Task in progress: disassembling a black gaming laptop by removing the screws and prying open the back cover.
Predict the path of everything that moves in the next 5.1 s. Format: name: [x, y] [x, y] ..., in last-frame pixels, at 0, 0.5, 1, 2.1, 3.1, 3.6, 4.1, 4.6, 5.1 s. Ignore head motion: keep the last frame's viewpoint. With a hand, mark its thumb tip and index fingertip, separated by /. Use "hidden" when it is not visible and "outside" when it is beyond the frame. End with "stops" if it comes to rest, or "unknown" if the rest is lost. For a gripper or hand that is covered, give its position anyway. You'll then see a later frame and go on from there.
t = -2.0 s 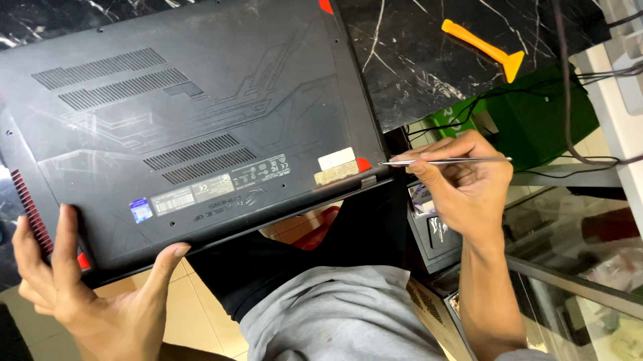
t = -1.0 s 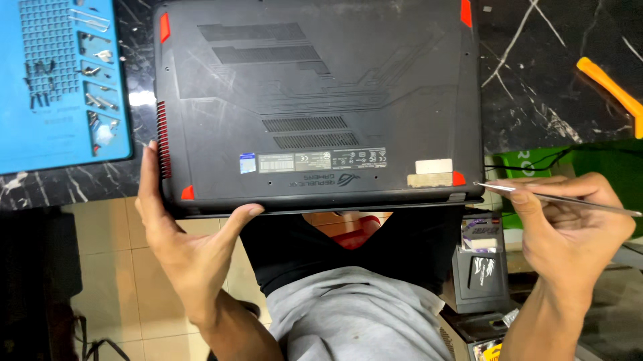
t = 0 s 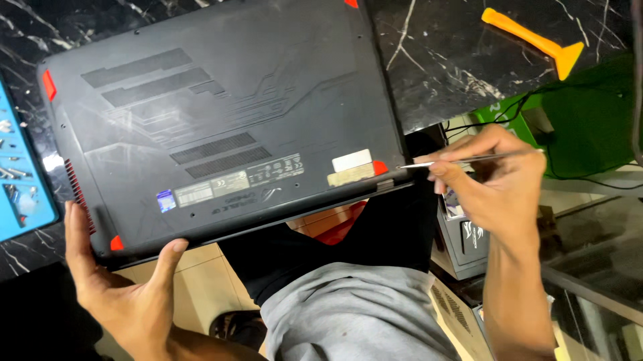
metal tweezers: [467, 159] [471, 169] [474, 151] [475, 160] [465, 161] [475, 160] [469, 183] [471, 173] [466, 160]
left hand: [181, 235]/[71, 210] [363, 214]/[338, 179] [401, 179]/[404, 164] [389, 190]/[396, 167] [397, 186]/[391, 177] [400, 178]/[399, 169] [399, 182]/[396, 171] stops
right hand: [429, 160]/[449, 164] [426, 166]/[446, 169] [425, 156]/[439, 162] [421, 155]/[435, 162] [423, 160]/[440, 163] [427, 158]/[440, 165] [418, 165]/[426, 168] [424, 159]/[437, 169] [418, 158]/[430, 161]

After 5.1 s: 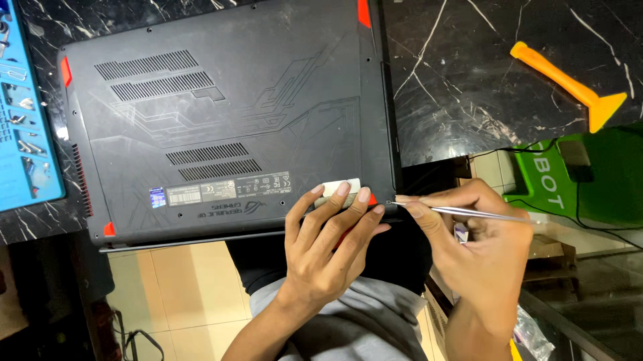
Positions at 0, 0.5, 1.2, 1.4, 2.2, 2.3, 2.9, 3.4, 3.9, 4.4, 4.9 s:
metal tweezers: [459, 212] [458, 236] [455, 240] [461, 242] [451, 250] [449, 245] [464, 238] [465, 234] [463, 234] [450, 240] [445, 242]
left hand: [385, 218]/[379, 210] [385, 217]/[379, 208] [393, 216]/[383, 205] [387, 214]/[395, 208] [387, 216]/[388, 212] [380, 225]/[373, 214] [112, 200]/[47, 194] [119, 194]/[56, 194] [116, 192]/[60, 191] [113, 192]/[61, 191] [113, 192]/[66, 190]
right hand: [409, 198]/[422, 204] [402, 205]/[411, 217] [413, 210]/[420, 225] [411, 208]/[419, 222] [537, 282]/[466, 272] [521, 270]/[464, 273] [555, 256]/[478, 266] [546, 239]/[474, 260] [539, 237]/[467, 260] [507, 243]/[459, 263] [505, 244]/[456, 262]

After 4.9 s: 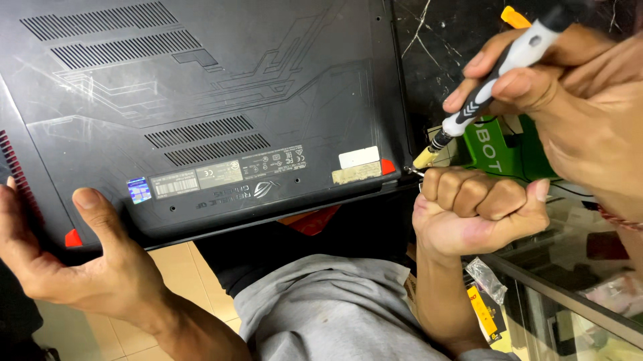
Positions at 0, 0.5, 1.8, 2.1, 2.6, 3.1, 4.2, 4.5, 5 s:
metal tweezers: [476, 199] [476, 199] [475, 199] [475, 198] [479, 192] [480, 178] hidden hidden hidden
left hand: [77, 188]/[3, 191] [79, 186]/[7, 191] [79, 189]/[9, 195] [77, 188]/[9, 193] [80, 189]/[12, 193] [126, 189]/[8, 190] [123, 203]/[12, 193] [181, 214]/[1, 200] [230, 197]/[57, 162]
right hand: [545, 189]/[485, 217] [543, 190]/[484, 217] [540, 186]/[484, 216] [540, 187]/[484, 215] [540, 178]/[487, 210] [545, 169]/[494, 189] [477, 160]/[469, 138] [519, 172]/[478, 139] [468, 158]/[477, 139]

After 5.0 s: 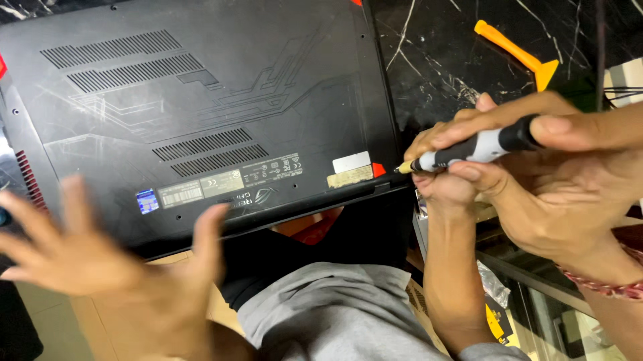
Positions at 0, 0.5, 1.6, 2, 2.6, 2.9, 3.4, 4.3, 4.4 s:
left hand: [231, 203]/[73, 174] [389, 179]/[373, 140] [387, 173]/[370, 149] stops
right hand: [448, 155]/[455, 137] [448, 155]/[490, 133] [438, 154]/[452, 136] [485, 136]/[462, 126] [435, 159]/[465, 152] [464, 149]/[511, 124] [450, 171]/[540, 122] [418, 61]/[444, 103] [418, 58]/[442, 102]

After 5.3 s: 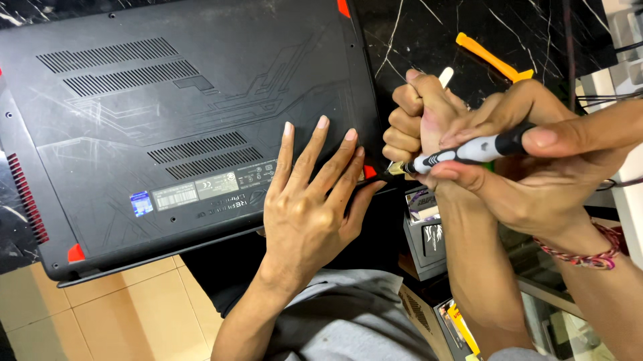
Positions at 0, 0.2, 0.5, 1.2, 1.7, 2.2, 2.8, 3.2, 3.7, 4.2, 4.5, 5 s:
right hand: [410, 75]/[427, 112] [407, 72]/[431, 112] [406, 73]/[430, 113] [421, 185]/[413, 174] [436, 191]/[457, 124] [449, 162]/[475, 127] [445, 158]/[513, 119] [459, 161]/[471, 144] [443, 187]/[473, 154] [434, 207]/[473, 139] [442, 181]/[456, 157] [430, 205]/[466, 124]

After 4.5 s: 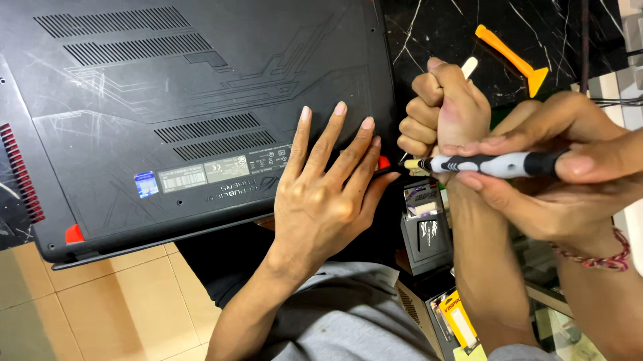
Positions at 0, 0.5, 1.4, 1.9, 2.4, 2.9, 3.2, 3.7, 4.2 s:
right hand: [461, 171]/[479, 146] [453, 193]/[496, 111] [453, 179]/[467, 132] [456, 168]/[478, 149] [458, 183]/[449, 157] [430, 175]/[474, 157] [455, 170]/[487, 145] [452, 183]/[442, 154] [454, 166]/[467, 147]

